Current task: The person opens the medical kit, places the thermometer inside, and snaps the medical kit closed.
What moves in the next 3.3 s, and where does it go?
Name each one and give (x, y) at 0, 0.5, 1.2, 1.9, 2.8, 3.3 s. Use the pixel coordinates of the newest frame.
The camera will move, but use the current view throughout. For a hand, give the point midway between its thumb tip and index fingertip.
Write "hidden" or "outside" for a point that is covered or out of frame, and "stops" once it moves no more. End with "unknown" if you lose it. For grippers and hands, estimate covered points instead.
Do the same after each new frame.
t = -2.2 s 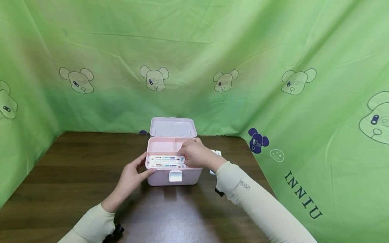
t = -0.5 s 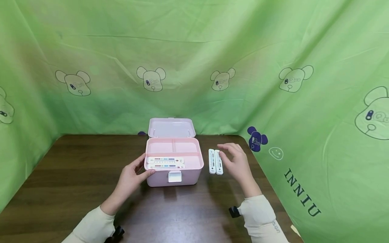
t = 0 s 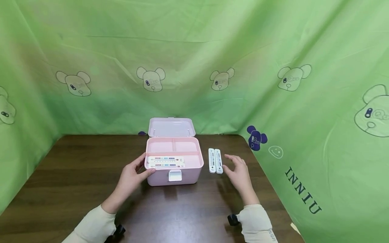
thermometer in white case: (218, 161) (218, 161) (217, 161) (218, 161) (218, 153) (212, 152)
right hand: (235, 160) (233, 166) (227, 168) (233, 170) (242, 160) (239, 154)

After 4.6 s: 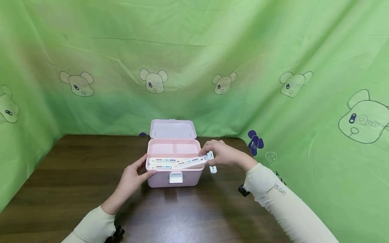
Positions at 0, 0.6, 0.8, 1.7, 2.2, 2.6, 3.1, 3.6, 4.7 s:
thermometer in white case: (193, 162) (181, 160) (176, 161) (169, 162) (166, 163) stops
right hand: (213, 160) (203, 158) (199, 160) (192, 163) (190, 164) (190, 165) (205, 145) (219, 145) (224, 165)

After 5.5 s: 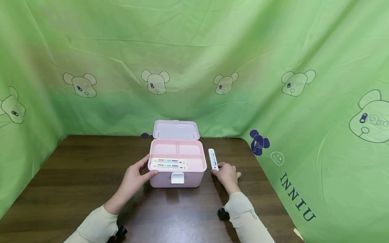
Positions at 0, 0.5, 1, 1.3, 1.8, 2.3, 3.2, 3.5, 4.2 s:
thermometer in white case: (213, 160) (214, 159) (221, 155) (224, 150) (224, 145) (211, 151) (197, 158) (194, 157) (183, 159)
right hand: (225, 169) (229, 168) (238, 163) (242, 158) (246, 153) (234, 155) (221, 156) (217, 155) (207, 158)

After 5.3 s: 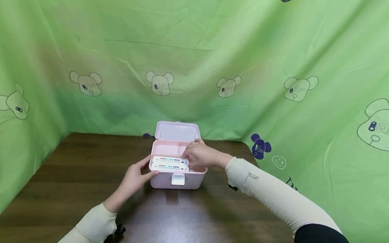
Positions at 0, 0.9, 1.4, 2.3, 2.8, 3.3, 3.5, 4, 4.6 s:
left hand: (166, 162) (160, 141) (163, 135) (167, 136) (166, 136) (166, 136) (166, 136) (165, 137) (163, 132)
right hand: (196, 162) (206, 143) (214, 138) (210, 140) (210, 139) (211, 139) (211, 139) (217, 138) (219, 137)

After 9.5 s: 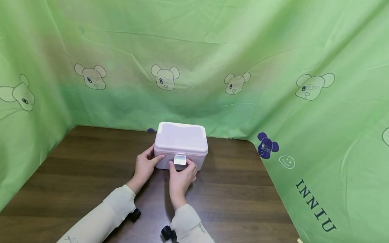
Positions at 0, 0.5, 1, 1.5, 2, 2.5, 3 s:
right hand: (188, 160) (190, 161) (191, 153) (191, 153) (190, 157) stops

